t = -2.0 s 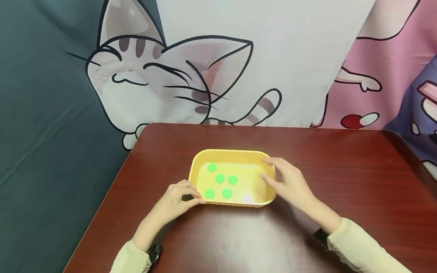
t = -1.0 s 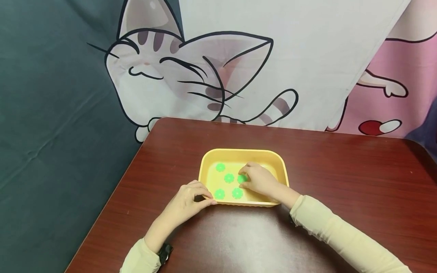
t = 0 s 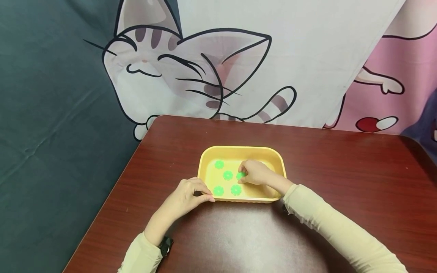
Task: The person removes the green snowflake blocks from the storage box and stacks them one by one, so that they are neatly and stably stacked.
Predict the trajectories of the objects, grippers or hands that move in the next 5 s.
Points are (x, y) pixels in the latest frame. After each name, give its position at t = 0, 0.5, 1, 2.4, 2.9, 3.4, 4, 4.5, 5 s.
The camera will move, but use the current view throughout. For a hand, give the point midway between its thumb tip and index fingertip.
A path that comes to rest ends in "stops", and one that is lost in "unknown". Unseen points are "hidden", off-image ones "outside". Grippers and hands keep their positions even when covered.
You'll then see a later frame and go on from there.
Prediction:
green snowflake block: (241, 176) (241, 177) (247, 170) (304, 176) (301, 182) (300, 184) stops
right hand: (239, 178) (239, 180) (245, 171) (301, 177) (299, 184) (297, 184) (293, 183) (296, 169) (271, 163)

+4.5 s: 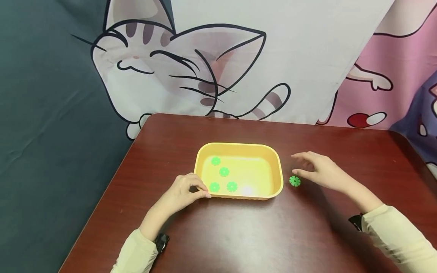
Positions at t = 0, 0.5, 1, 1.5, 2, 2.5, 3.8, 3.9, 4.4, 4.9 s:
green snowflake block: (232, 187) (232, 187) (232, 187) (232, 187) (232, 186) (233, 185) (266, 170) (275, 167) (297, 175) (296, 178)
right hand: (292, 166) (268, 160) (237, 181) (230, 189) (231, 189) (231, 189) (266, 172) (275, 171) (296, 176) (295, 178)

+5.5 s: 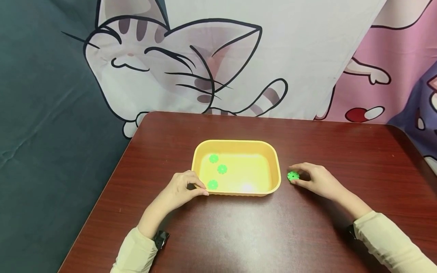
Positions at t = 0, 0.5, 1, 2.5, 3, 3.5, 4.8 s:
green snowflake block: (213, 185) (213, 185) (213, 185) (213, 185) (212, 185) (213, 184) (266, 165)
right hand: (291, 176) (291, 177) (288, 173) (213, 185) (211, 186) (212, 186) (265, 167)

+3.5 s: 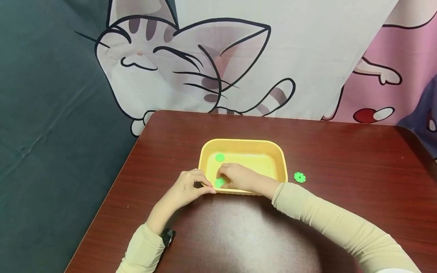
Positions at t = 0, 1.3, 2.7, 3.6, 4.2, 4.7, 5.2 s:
green snowflake block: (220, 183) (274, 164) (300, 176) stops
right hand: (218, 185) (273, 167) (299, 178) (298, 177) (299, 177) (293, 163) (258, 160)

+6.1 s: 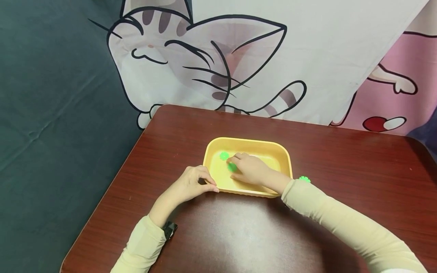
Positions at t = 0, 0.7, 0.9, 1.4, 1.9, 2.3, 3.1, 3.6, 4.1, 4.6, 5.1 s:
green snowflake block: (233, 167) (232, 169) (233, 169) (233, 168) (236, 169) (253, 166) (298, 166) (308, 176) stops
right hand: (229, 170) (231, 170) (231, 170) (231, 170) (233, 170) (251, 168) (296, 168) (306, 178) (305, 181) (305, 180) (304, 174)

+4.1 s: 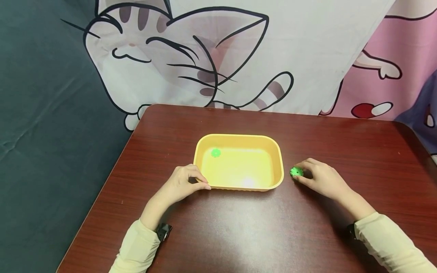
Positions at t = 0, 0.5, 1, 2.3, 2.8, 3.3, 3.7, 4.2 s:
right hand: (295, 173) (295, 173) (294, 167) (213, 145) (209, 154) (211, 158) (212, 162) (211, 163)

